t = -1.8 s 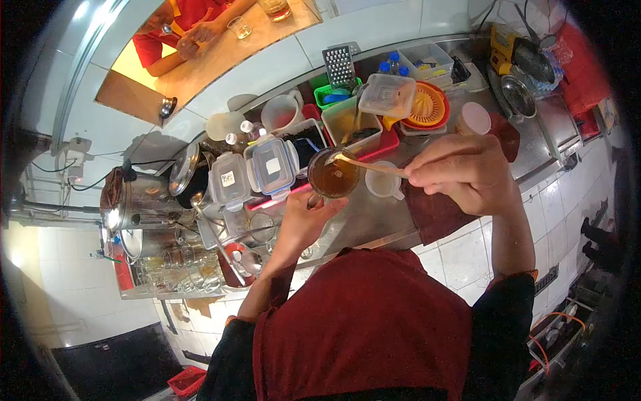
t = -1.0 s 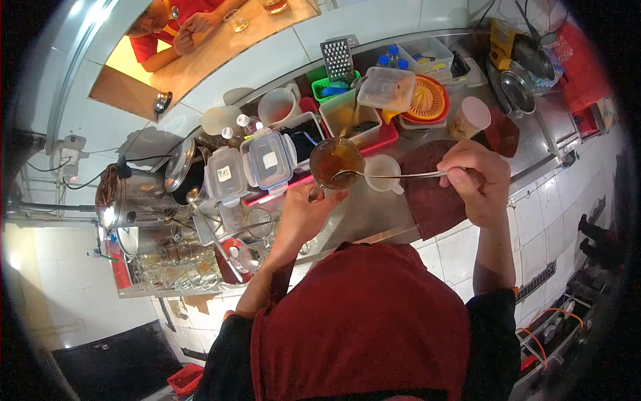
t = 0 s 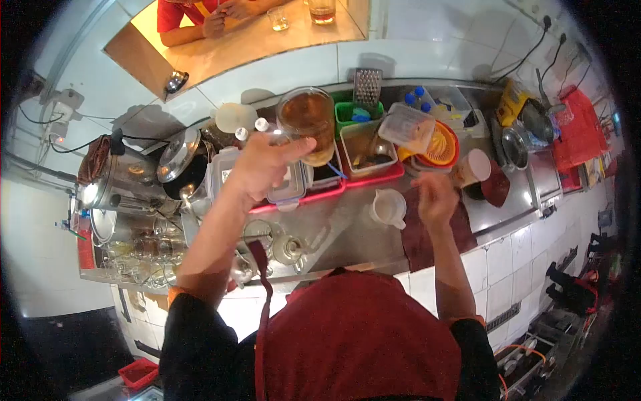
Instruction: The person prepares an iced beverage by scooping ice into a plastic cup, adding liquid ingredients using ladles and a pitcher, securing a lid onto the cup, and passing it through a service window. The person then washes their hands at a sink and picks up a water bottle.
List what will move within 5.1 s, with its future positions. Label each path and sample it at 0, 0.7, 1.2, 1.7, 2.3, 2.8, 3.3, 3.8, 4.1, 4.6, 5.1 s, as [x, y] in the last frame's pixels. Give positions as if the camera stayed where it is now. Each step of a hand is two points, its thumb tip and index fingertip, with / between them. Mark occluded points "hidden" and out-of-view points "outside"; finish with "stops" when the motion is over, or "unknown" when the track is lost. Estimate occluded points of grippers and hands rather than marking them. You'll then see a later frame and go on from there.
glass mug of amber drink: [307, 124] [237, 24] [233, 21] [282, 12] [282, 12] hidden hidden hidden hidden hidden hidden
left hand: [311, 142]/[299, 154] [236, 22]/[218, 36] [227, 23]/[213, 34] [372, 264]/[364, 254] [511, 291]/[501, 292] [586, 238]/[585, 230] unknown
right hand: [423, 180]/[423, 174] [416, 192]/[416, 182] [437, 203]/[438, 194] [442, 230]/[436, 219] [490, 307]/[489, 294] [553, 291]/[552, 284] [557, 269]/[553, 271] [560, 247]/[559, 249] [567, 237]/[566, 237] [558, 276]/[555, 278] [555, 261]/[553, 258]

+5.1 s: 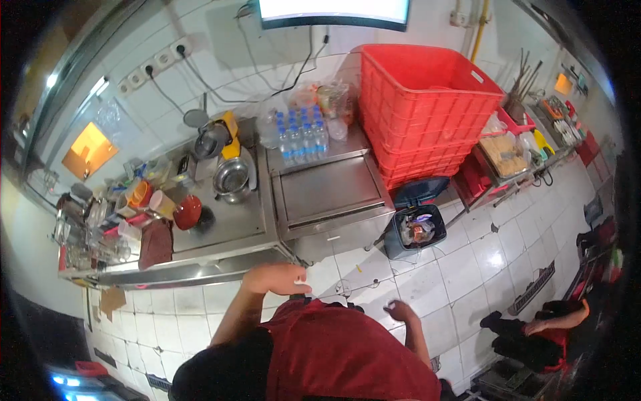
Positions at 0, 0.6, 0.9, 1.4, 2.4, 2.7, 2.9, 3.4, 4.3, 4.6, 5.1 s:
clear plastic cup: hidden hidden hidden hidden hidden hidden hidden [317, 105] [215, 195] [213, 202] [209, 206]
clear plastic bag of lids: [337, 122] [337, 122] [337, 122] [337, 122] [337, 122] [337, 122] [337, 122] [337, 107] [348, 134] [323, 177] [263, 213]
left hand: [307, 290]/[301, 281] [227, 264]/[232, 259] [244, 161]/[247, 157] [320, 87]/[320, 86] [308, 103]/[308, 103] [311, 91]/[310, 91] [313, 84]/[311, 84] [305, 131]/[303, 123] [223, 200]/[219, 199] [221, 209]/[218, 204] [221, 219]/[220, 213]
right hand: [382, 309]/[389, 305] [299, 238]/[307, 236] [335, 209]/[336, 210] [398, 191]/[396, 193] [306, 109]/[312, 93] [309, 96]/[317, 84] [309, 96]/[312, 92] [313, 108]/[318, 97] [344, 115]/[346, 115] [308, 150]/[309, 146] [232, 197]/[237, 192]

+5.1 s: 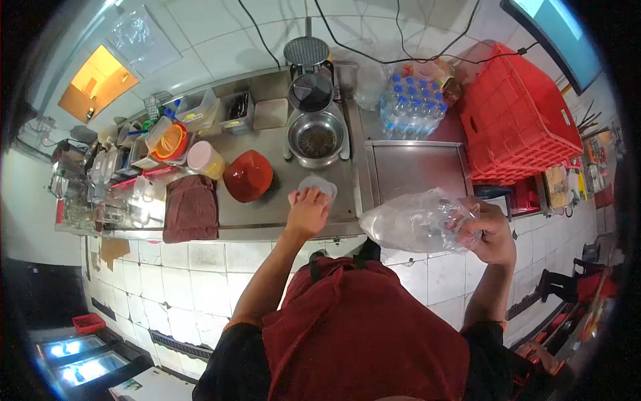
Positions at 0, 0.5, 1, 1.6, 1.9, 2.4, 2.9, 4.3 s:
clear plastic cup: [317, 191] [331, 186] stops
clear plastic bag of lids: [411, 224] [397, 245] [417, 220] [435, 174] [468, 169] [463, 152] [473, 178] [426, 201]
left hand: [326, 207]/[326, 200] [334, 205]/[335, 190] [387, 284]/[419, 230] [436, 209]/[443, 180] [470, 195]/[466, 176] [465, 172]/[462, 158] [471, 193]/[469, 172] [438, 196]/[435, 183]
right hand: [455, 243]/[462, 237] [425, 268]/[432, 263] [488, 167]/[478, 156] [438, 231]/[457, 190] [468, 211]/[475, 185] [471, 192]/[477, 168] [479, 197]/[475, 179] [435, 200]/[434, 189]

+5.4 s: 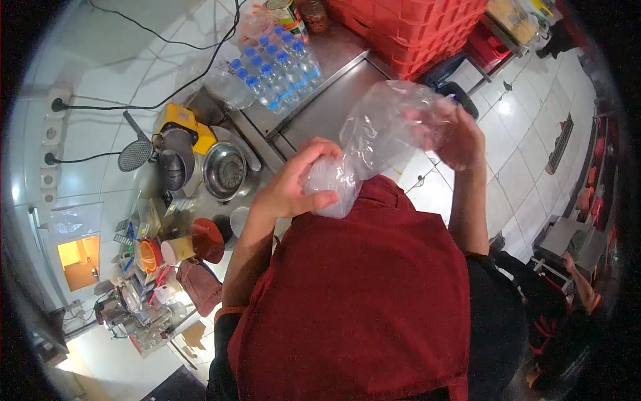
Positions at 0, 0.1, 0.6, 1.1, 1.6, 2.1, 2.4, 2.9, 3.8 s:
clear plastic bag of lids: [359, 155] [355, 161] [356, 186] [352, 186] [355, 185] [363, 192] [350, 191] [338, 188] [331, 178]
left hand: [336, 200]/[339, 155] [335, 205]/[337, 162] [328, 209]/[332, 172] [327, 210]/[340, 168] [326, 210]/[335, 172] [342, 208]/[359, 181] [331, 200]/[344, 174] [315, 201]/[325, 179] [313, 197]/[321, 162]
right hand: [462, 108]/[426, 105] [451, 129]/[404, 125] [422, 137]/[397, 147] [389, 189]/[368, 172] [398, 143]/[360, 176] [382, 201]/[371, 181] [371, 189]/[375, 181] [360, 191]/[362, 178] [369, 178]/[366, 170]

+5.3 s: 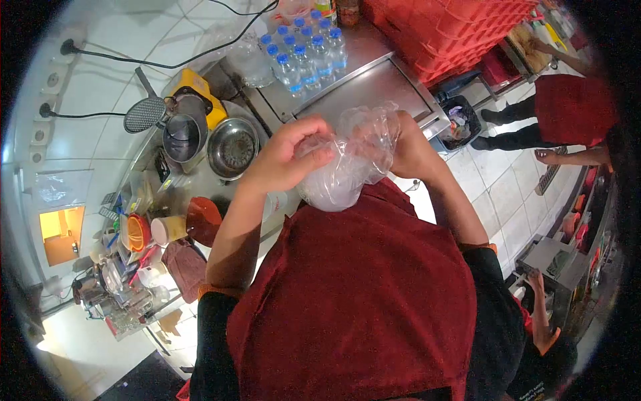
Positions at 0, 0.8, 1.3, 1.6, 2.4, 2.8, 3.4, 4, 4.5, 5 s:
clear plastic bag of lids: [346, 163] [350, 166] [369, 153] [377, 155] [385, 118] [376, 34] [360, 19] stops
clear round cup lid: hidden hidden hidden hidden [483, 122] [490, 127] [434, 115] [293, 190] [277, 250] [266, 235]
left hand: [333, 154]/[330, 145] [325, 153]/[318, 148] [323, 158]/[314, 151] [328, 154]/[335, 130] [364, 122]/[357, 116] [371, 37]/[365, 43] [425, 103]/[425, 96] [276, 196]/[297, 214] [287, 262]/[281, 245] [257, 238]/[260, 238]
right hand: [356, 151]/[352, 141] [379, 158]/[373, 144] [404, 142]/[410, 129] [401, 145]/[402, 131] [506, 114]/[510, 119] [514, 125]/[518, 124] [456, 108]/[459, 106] [303, 235]/[271, 181] [269, 270]/[254, 257] [337, 199]/[334, 192]

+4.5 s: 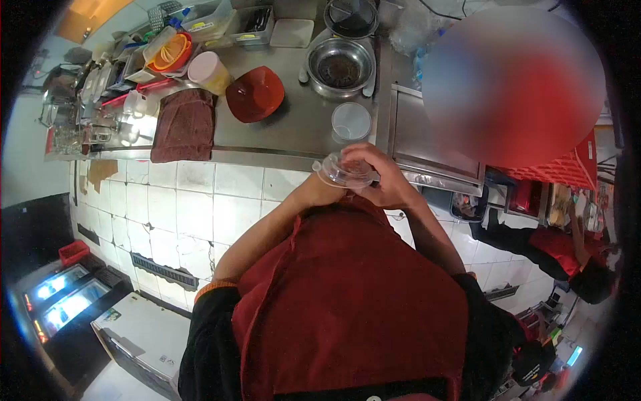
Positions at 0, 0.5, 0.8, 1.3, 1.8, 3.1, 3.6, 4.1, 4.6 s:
clear plastic cup: [351, 122] [351, 122] [351, 122] [355, 127] [363, 243] [347, 285] [366, 234] [427, 159] [453, 142]
clear round cup lid: [346, 172] [307, 154] [306, 141] stops
steel sliding ice bin cover: [426, 135] [426, 135] [434, 137] [432, 116] stops
metal ice scoop: hidden hidden hidden hidden hidden hidden hidden [436, 156] [475, 150]
left hand: [362, 189]/[367, 171] [307, 149]/[305, 151] [315, 144]/[298, 118] [376, 134]/[348, 116] [374, 242]/[348, 239] [361, 281]/[334, 285] [374, 234]/[351, 220] [420, 173]/[416, 144] [445, 153]/[449, 128]
right hand: [351, 183]/[347, 160] [401, 176]/[397, 168] [442, 165]/[435, 165] [437, 129]/[433, 130] [414, 155]/[413, 155] [409, 162]/[411, 157] [413, 161]/[413, 156] [454, 164]/[452, 164] [497, 157]/[499, 160]

